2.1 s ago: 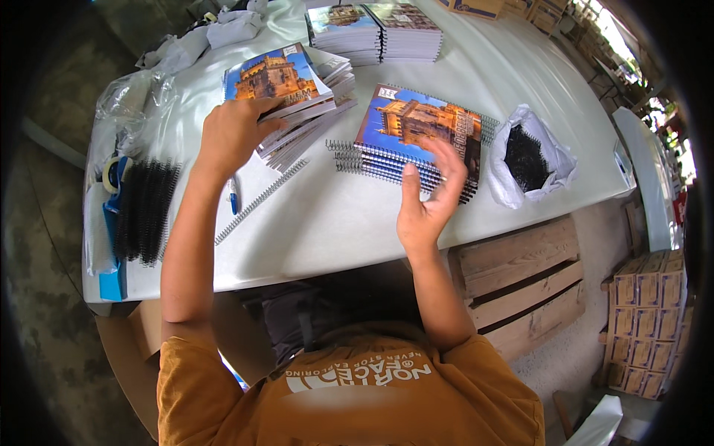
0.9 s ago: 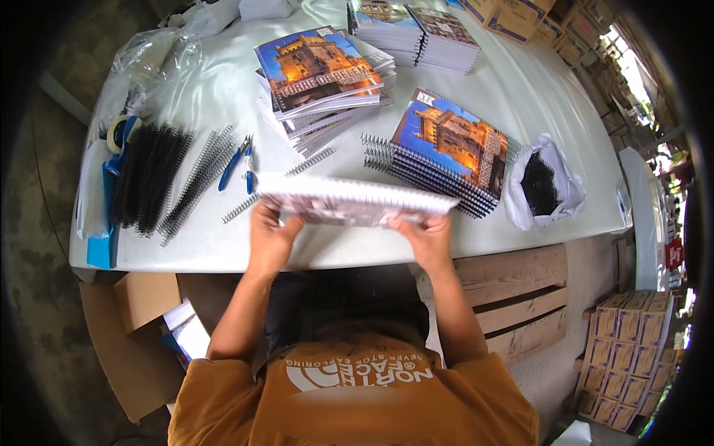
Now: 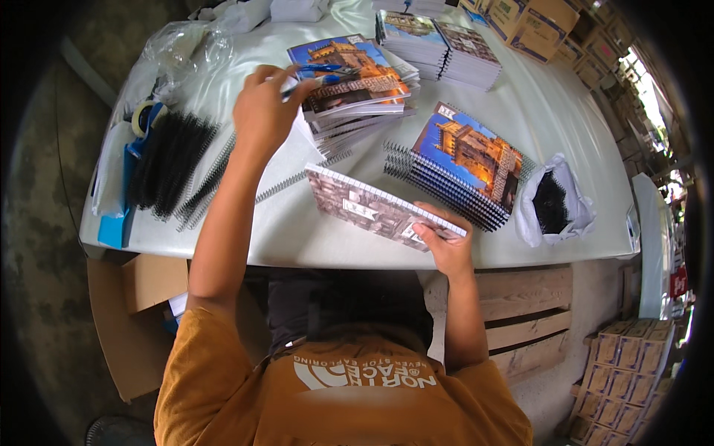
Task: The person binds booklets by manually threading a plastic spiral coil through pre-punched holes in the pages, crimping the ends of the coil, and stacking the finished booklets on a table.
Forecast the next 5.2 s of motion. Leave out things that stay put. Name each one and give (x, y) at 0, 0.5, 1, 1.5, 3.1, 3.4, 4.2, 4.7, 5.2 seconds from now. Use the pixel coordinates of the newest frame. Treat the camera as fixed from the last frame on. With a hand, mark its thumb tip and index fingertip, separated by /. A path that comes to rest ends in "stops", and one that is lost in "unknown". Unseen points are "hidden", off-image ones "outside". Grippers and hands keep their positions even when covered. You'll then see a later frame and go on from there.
castle-cover booklet: (379, 210) (385, 204) (385, 202) (380, 207) (341, 255) (341, 258) (338, 246) (324, 212) (407, 235)
black spiral coil: (292, 180) (276, 167) (262, 174) (263, 165) (264, 216) (291, 219) (325, 225) (309, 209) (411, 223)
left hand: (300, 83)/(291, 68) (288, 159)/(295, 163) (296, 163)/(290, 172) (303, 165)/(300, 150) (313, 302)/(346, 218) (346, 286)/(296, 205) (365, 295)/(336, 191) (375, 317)/(379, 268) (335, 269)/(340, 236)
right hand: (416, 225)/(414, 207) (420, 218)/(421, 195) (421, 216)/(422, 194) (415, 220)/(414, 200) (360, 272)/(356, 254) (356, 264)/(350, 246) (351, 258)/(340, 233) (348, 259)/(350, 225) (349, 305)/(365, 224)

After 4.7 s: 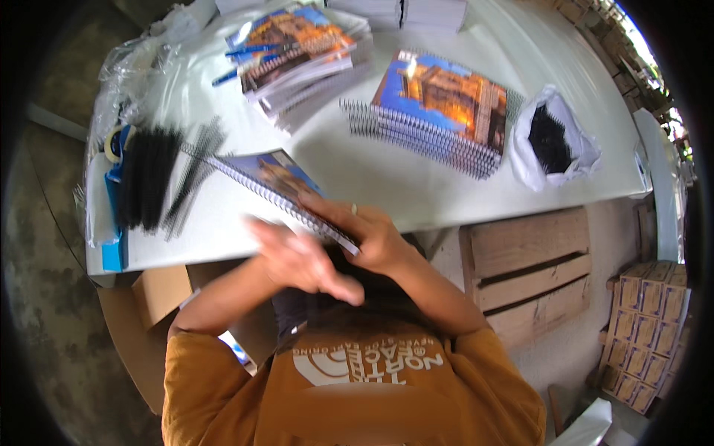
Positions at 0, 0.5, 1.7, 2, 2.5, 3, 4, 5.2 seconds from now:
castle-cover booklet: (284, 192) (361, 203) (452, 95) stops
castle-cover booklet: (290, 47) (290, 47) (290, 47) (290, 47) (312, 47) (392, 4) (342, 189) (344, 171)
blue-handled pliers: (250, 61) (250, 61) (250, 61) (250, 61) (300, 33) (298, 47) (340, 100) (340, 100)
black spiral coil: (266, 193) (354, 189) (465, 65) stops
black spiral coil: hidden hidden hidden hidden hidden hidden (196, 176) (207, 198)
left hand: (362, 294)/(341, 244) (277, 257)/(283, 218) (387, 80)/(381, 78) (385, 77)/(375, 52) (314, 32)/(311, 13) (270, 49)/(265, 46) (206, 161)/(198, 155) (227, 150)/(238, 184)
right hand: (322, 236)/(313, 200) (306, 292)/(291, 202) (515, 149)/(519, 135) (509, 154)/(536, 150) (340, 37)/(324, 12) (490, 2)/outside (369, 199)/(364, 176) (376, 172)/(371, 150)

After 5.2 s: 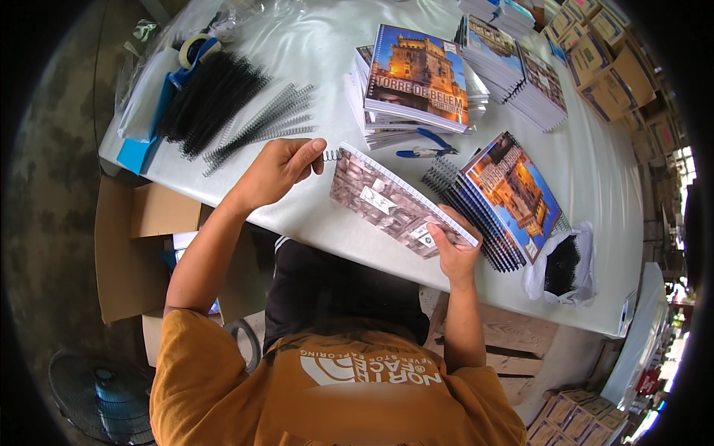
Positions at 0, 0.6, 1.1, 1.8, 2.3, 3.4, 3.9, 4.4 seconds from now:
castle-cover booklet: (396, 203) (393, 208) (391, 205) (391, 208) (389, 205) (355, 239) (348, 233) (337, 199)
black spiral coil: (279, 169) (275, 162) (271, 144) (275, 149) (275, 144) (301, 173) (303, 184) (322, 183)
left hand: (324, 140)/(312, 172) (330, 128)/(307, 155) (326, 160)/(326, 139) (332, 151)/(334, 159) (330, 163)/(337, 140) (341, 257)/(320, 175) (331, 267)/(277, 187) (336, 302)/(359, 265)
right hand: (429, 227)/(436, 208) (423, 239)/(425, 222) (424, 232)/(427, 212) (423, 233)/(425, 213) (420, 230)/(420, 209) (372, 254)/(375, 232) (367, 250)/(363, 230) (364, 244)/(374, 215)

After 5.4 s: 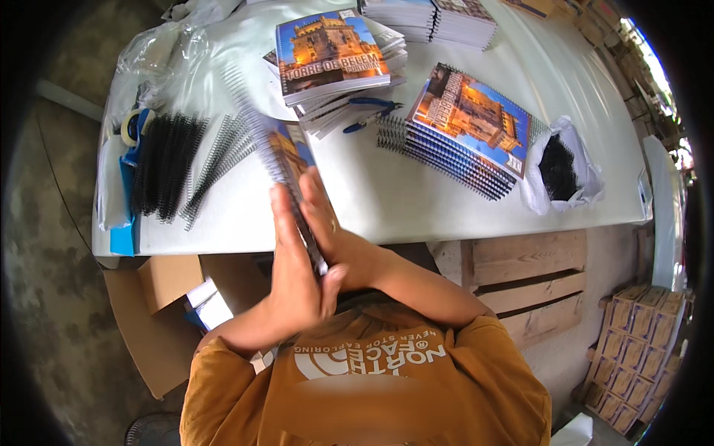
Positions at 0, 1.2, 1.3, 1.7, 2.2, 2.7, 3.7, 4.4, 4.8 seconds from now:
castle-cover booklet: (292, 178) (348, 240) (347, 238) (500, 91) (475, 120) stops
castle-cover booklet: (330, 51) (330, 51) (330, 51) (330, 51) (330, 51) (330, 51) (328, 43) (317, 25) (323, 100)
black spiral coil: (276, 167) (378, 208) (382, 212) (475, 140) (463, 154) (459, 153) (469, 152) stops
left hand: (350, 272)/(278, 196) (312, 205)/(314, 195) (316, 207)/(315, 200) (423, 103)/(405, 71) (414, 107)/(404, 111) (414, 114)/(406, 119) (326, 82)/(320, 68) (295, 48)/(293, 32) (312, 178)/(312, 146)
right hand: (292, 277)/(290, 207) (332, 211)/(336, 196) (334, 216)/(337, 199) (546, 175)/(561, 170) (514, 167)/(525, 158) (523, 171)/(521, 158) (444, 162)/(467, 133) (370, 87)/(373, 56) (339, 152)/(320, 122)

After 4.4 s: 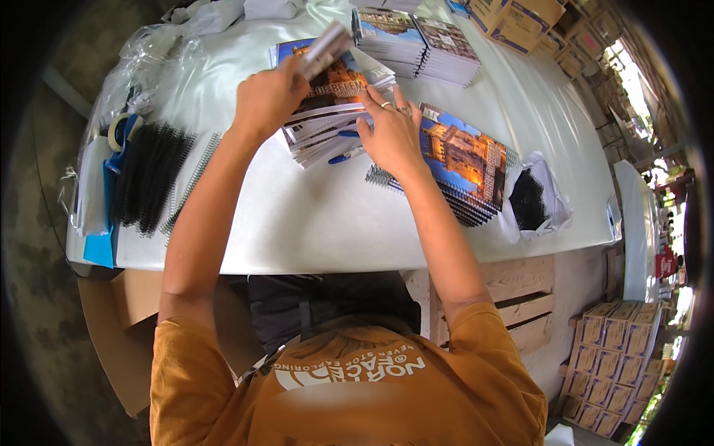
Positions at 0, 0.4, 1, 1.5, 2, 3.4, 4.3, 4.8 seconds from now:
castle-cover booklet: (318, 56) (321, 134) (326, 224) (316, 219) (332, 198) (327, 212) stops
black spiral coil: hidden hidden hidden (193, 189) (179, 156) (209, 191) (206, 183) (199, 182)
left hand: (297, 78)/(296, 61) (305, 208)/(310, 179) (287, 233)/(287, 218) (206, 180)/(189, 174) (178, 159)/(182, 142) (255, 197)/(258, 167) (246, 178)/(247, 168) (244, 174)/(242, 173)
right hand: (360, 123)/(366, 93) (331, 186)/(319, 156) (363, 231)/(367, 210) (351, 230)/(340, 210) (367, 208)/(363, 186) (362, 221)/(351, 207) (359, 226)/(355, 204) (359, 226)/(354, 203)

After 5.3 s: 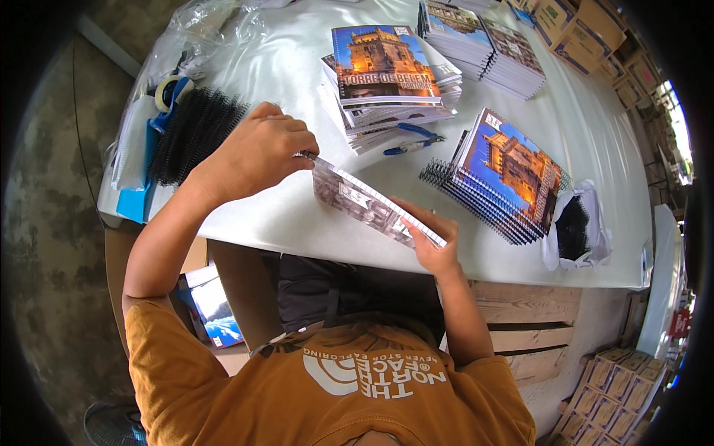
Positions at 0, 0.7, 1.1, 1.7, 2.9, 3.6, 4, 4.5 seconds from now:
castle-cover booklet: (374, 203) (369, 214) (362, 233) (358, 224) (366, 226) (346, 217) (328, 217) (377, 269)
black spiral coil: (262, 154) (291, 157) (270, 178) (298, 181) (306, 190) (319, 190) (308, 201) (401, 225)
left hand: (305, 164)/(308, 146) (325, 257)/(336, 210) (319, 224)/(246, 152) (338, 211)/(320, 149) (360, 228)/(338, 195) (360, 290)/(364, 239) (376, 287)/(353, 191) (317, 218)/(331, 201)
right hand: (405, 221)/(398, 201) (398, 227)/(393, 205) (379, 247)/(379, 222) (384, 240)/(378, 218) (367, 227)/(362, 206) (356, 240)/(354, 203) (338, 248)/(333, 213) (371, 259)/(371, 203)

